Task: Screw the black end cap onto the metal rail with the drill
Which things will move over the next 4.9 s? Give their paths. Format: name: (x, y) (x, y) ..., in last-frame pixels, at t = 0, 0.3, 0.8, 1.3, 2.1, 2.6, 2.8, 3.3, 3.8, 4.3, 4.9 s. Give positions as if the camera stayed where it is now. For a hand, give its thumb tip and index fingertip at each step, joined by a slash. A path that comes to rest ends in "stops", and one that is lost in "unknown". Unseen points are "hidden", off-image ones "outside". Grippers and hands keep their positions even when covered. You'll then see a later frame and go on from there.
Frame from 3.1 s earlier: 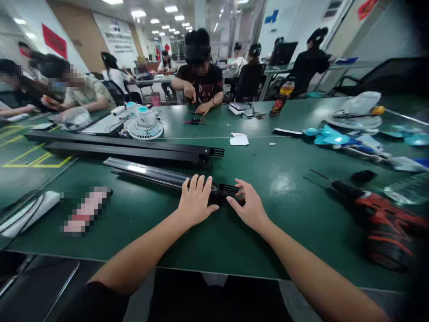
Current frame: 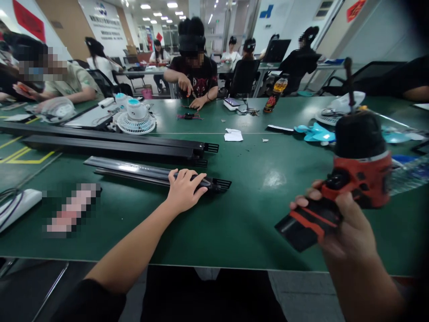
orange and black cordless drill: (350, 179) (322, 173) (272, 169) (255, 182) (249, 183) (255, 182) (254, 181) (257, 178) (260, 179) (262, 186) (262, 189)
left hand: (204, 186)/(204, 176) (204, 186)/(205, 176) (205, 186)/(204, 175) (206, 187)/(204, 175) (210, 190)/(206, 175) (213, 189)/(209, 177) (213, 189)/(209, 177) (209, 186)/(207, 175) (209, 186)/(208, 174) (208, 186)/(207, 175) (201, 187)/(197, 173)
right hand: (332, 191)/(314, 188) (309, 179)/(289, 179) (265, 170)/(254, 173) (255, 181)/(238, 183) (247, 179)/(237, 182) (249, 178)/(242, 181) (247, 178)/(242, 181) (252, 178)/(245, 176) (261, 175)/(249, 174) (261, 182)/(250, 185) (264, 183)/(253, 188)

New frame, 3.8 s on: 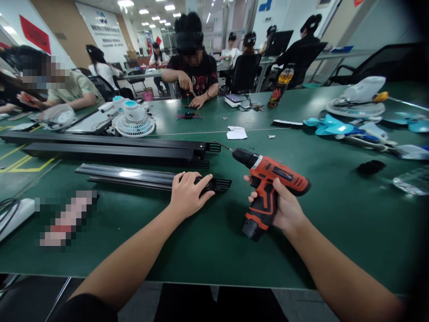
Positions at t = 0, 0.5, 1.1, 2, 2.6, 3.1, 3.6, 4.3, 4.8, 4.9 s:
orange and black cordless drill: (270, 182) (273, 189) (274, 193) (277, 198) (276, 197) (276, 196) (277, 192) (268, 193) stops
metal rail with black end cap: (149, 179) (148, 180) (144, 179) (144, 176) (144, 176) (143, 176) (149, 176) (168, 183) stops
left hand: (212, 189)/(210, 177) (211, 189)/(209, 177) (203, 191)/(198, 175) (201, 184)/(193, 173) (199, 186)/(194, 171) (183, 181)/(187, 170) (180, 182)/(187, 173) (186, 196)/(190, 172) (186, 186)/(147, 165) (188, 186)/(148, 164)
right hand: (271, 176)/(256, 175) (271, 184)/(257, 187) (275, 185)/(261, 190) (276, 192)/(264, 202) (276, 190)/(265, 202) (276, 189)/(266, 201) (275, 185)/(258, 180) (266, 186)/(248, 184) (267, 183)/(253, 181) (268, 183)/(253, 181)

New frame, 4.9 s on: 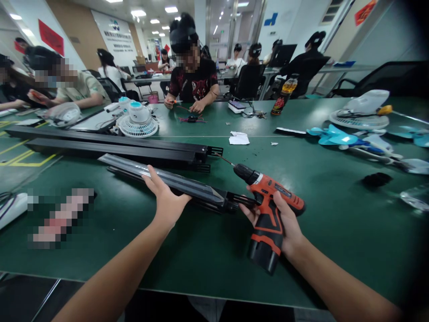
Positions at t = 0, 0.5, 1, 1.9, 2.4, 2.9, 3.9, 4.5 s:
orange and black cordless drill: (271, 199) (273, 198) (276, 194) (274, 196) (282, 196) (281, 191) (277, 194) (286, 194)
metal rail with black end cap: (170, 184) (171, 182) (173, 177) (174, 178) (160, 171) (160, 166) (150, 172) (149, 172)
left hand: (188, 189)/(149, 164) (180, 190)/(147, 169) (177, 181)/(141, 171) (191, 184)/(197, 177) (154, 173)/(177, 164) (157, 169)/(173, 161) (150, 176)/(166, 164) (150, 177)/(165, 163)
right hand: (270, 190)/(254, 187) (273, 188)/(260, 182) (277, 181)/(262, 180) (277, 185)/(261, 179) (287, 187)/(265, 185) (285, 185)/(267, 176) (280, 187)/(259, 184) (290, 191)/(264, 195)

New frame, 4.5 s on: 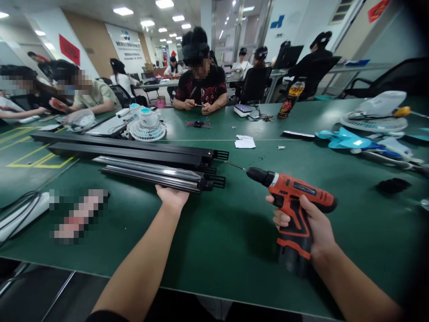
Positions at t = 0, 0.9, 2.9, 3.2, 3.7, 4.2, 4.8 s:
orange and black cordless drill: (294, 199) (314, 198) hidden (312, 195) (309, 195) stops
metal rail with black end cap: (158, 174) (161, 167) (170, 170) stops
left hand: (159, 179)/(173, 166) (152, 171)/(168, 157) (187, 179)/(181, 176) stops
right hand: (297, 195)/(271, 199) (315, 198)/(277, 193) unknown

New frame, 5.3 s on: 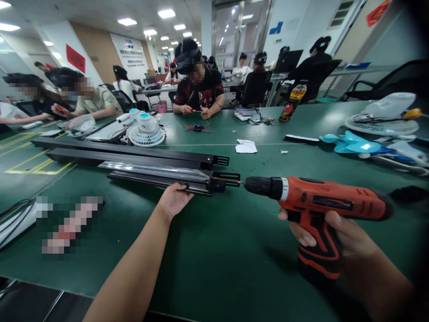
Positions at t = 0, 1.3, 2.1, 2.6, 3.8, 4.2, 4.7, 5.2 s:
orange and black cordless drill: (316, 207) (304, 211) (296, 206) (291, 207) (285, 215) stops
metal rail with black end cap: (166, 176) (160, 181) (160, 181) (156, 182) stops
left hand: (187, 187)/(185, 178) (188, 191)/(185, 185) (188, 194)/(192, 194) (194, 197)/(195, 206) (196, 190)/(196, 182) (192, 188)/(195, 182) (192, 189)/(194, 181) (197, 194)/(196, 179)
right hand: (327, 214)/(285, 211) (306, 219)/(279, 218) (292, 206)/(274, 206) (286, 203)/(272, 209) (277, 213)/(264, 224) (275, 214)/(264, 221) (274, 214)/(261, 218) (275, 213)/(263, 214)

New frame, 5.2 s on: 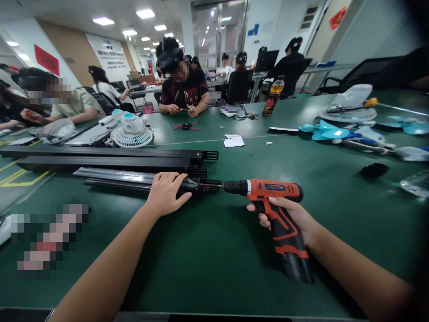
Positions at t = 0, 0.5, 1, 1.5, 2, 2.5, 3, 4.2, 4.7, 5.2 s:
right hand: (263, 199)/(252, 201) (263, 199)/(252, 203) (264, 197)/(254, 203) (265, 199)/(254, 203) (268, 199)/(261, 204) (268, 202)/(259, 208) (267, 201)/(253, 204) (269, 198)/(260, 203) (274, 193)/(259, 200) (268, 200)/(259, 208)

